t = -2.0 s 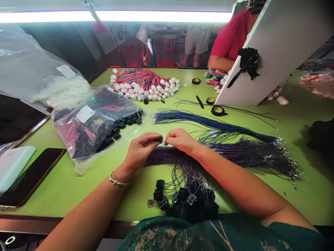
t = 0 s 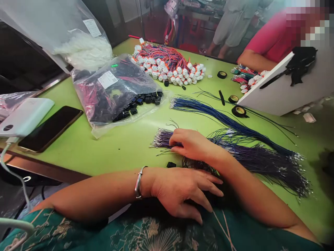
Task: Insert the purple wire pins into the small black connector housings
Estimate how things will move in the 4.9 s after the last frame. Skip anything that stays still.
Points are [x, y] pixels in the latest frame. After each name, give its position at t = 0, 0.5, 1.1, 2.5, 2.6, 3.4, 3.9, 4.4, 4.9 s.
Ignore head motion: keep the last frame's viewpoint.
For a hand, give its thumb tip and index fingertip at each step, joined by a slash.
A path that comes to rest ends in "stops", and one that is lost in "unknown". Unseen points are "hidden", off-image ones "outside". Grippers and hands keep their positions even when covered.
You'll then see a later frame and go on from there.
small black connector housing: hidden hidden hidden [168, 113] [172, 116] [176, 121] [177, 120] [177, 123] [178, 125]
purple wire with metal pins: hidden [205, 140] [211, 141] [210, 149] [210, 149] [207, 153] [207, 152] [206, 154] [205, 155]
left hand: [203, 225]/[210, 228] [162, 113]/[164, 114] [154, 106]/[157, 105] [168, 113]/[169, 108] [171, 116]/[171, 112] [178, 124]/[177, 117] [177, 123]/[177, 117] [177, 123]/[177, 119] [179, 126]/[178, 122]
right hand: [173, 148]/[172, 146] [173, 131]/[172, 135] [175, 130]/[173, 132] [182, 122]/[184, 126] [183, 123]/[184, 127] [185, 125]/[184, 130] stops

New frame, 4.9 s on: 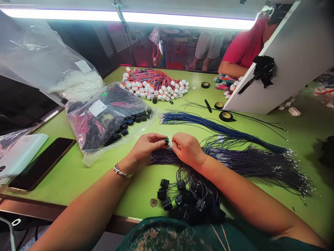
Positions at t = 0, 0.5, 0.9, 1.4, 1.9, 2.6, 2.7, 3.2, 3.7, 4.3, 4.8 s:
small black connector housing: [166, 142] [167, 142] [168, 143] [166, 142] [169, 152] [166, 142] [166, 140] [164, 137] [166, 139] [169, 144] [167, 142]
purple wire with metal pins: [197, 167] [198, 168] [197, 169] [190, 164] [191, 167] [191, 164] [190, 164] hidden hidden hidden hidden
blue wire with metal pins: hidden hidden hidden [224, 129] [219, 136] [219, 138] [218, 140] [212, 144] stops
left hand: [167, 143]/[167, 138] [167, 143]/[167, 138] [168, 144]/[168, 140] [166, 142]/[167, 138] [171, 155]/[173, 149] [168, 144]/[169, 137] [165, 140]/[166, 135] [163, 139]/[162, 135] [164, 140]/[164, 136] [169, 144]/[169, 139] [167, 141]/[166, 137]
right hand: [175, 142]/[173, 145] [173, 142]/[172, 143] [173, 143]/[171, 145] [197, 127]/[197, 125] [175, 130]/[177, 131] [176, 129]/[176, 132] [176, 133]/[175, 136] [173, 142]/[171, 145] [174, 141]/[171, 144] [174, 144]/[172, 148] [175, 143]/[174, 145]

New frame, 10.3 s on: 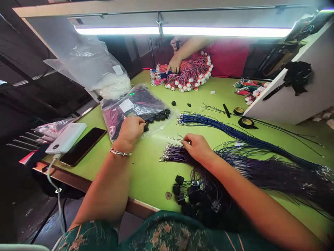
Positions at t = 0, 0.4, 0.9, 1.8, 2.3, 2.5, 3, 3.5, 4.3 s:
purple wire with metal pins: [216, 155] [221, 158] [216, 165] [214, 166] stops
left hand: [145, 124]/[146, 125] [149, 129]/[151, 128] [180, 132]/[179, 132] [184, 137]/[183, 134] [183, 137]/[183, 131] [184, 138]/[184, 132] [183, 138]/[182, 132] [183, 139]/[182, 133] [186, 140]/[184, 136]
right hand: [184, 142]/[183, 144] [180, 143]/[178, 146] [189, 136]/[188, 140] [190, 138]/[189, 142] [188, 141]/[189, 146] [190, 142]/[189, 146] [191, 139]/[191, 144] [189, 139]/[188, 144] [188, 139]/[190, 144]

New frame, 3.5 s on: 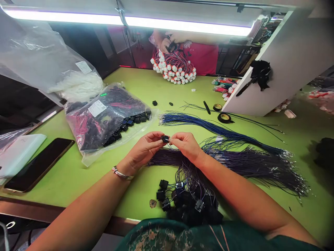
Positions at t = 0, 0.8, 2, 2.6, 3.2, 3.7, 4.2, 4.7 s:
purple wire with metal pins: [196, 166] [196, 166] [195, 167] [188, 165] [188, 165] hidden hidden hidden
blue wire with metal pins: hidden hidden hidden hidden [219, 132] [213, 140] [210, 144] [209, 144]
right hand: [170, 140]/[170, 145] [169, 140]/[172, 146] [170, 141]/[173, 144] [173, 128]/[172, 131] [172, 122]/[172, 125] [168, 136]/[165, 139] [172, 140]/[171, 145] [173, 142]/[171, 147]

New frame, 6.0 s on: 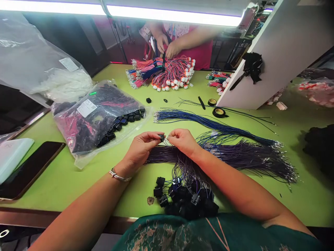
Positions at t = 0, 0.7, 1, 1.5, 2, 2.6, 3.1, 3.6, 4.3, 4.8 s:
small black connector housing: [149, 100] [149, 100] [149, 100] [149, 100] [149, 100] [150, 100] [152, 113] [156, 132] [155, 135] [159, 137]
purple wire with metal pins: hidden hidden [211, 150] [205, 147] [204, 149] [211, 149] [213, 145] [202, 154] [193, 159] [192, 161]
handful of black connector housings: hidden [123, 120] [123, 120] [123, 120] [141, 113] [130, 129] stops
left hand: [162, 140]/[159, 139] [164, 145]/[162, 144] [187, 195]/[196, 203] [134, 126]/[135, 122] [142, 115]/[141, 110] [151, 97]/[148, 96] [151, 91]/[152, 88] [156, 131]/[157, 127] [153, 132]/[155, 132] [159, 138]/[160, 132]
right hand: [168, 138]/[169, 141] [171, 134]/[171, 139] [181, 144]/[181, 145] [175, 143]/[175, 145] [169, 139]/[167, 141] [165, 134]/[163, 138] [169, 124]/[167, 128] [169, 134]/[169, 136] [167, 139]/[165, 142] [167, 139]/[165, 142]

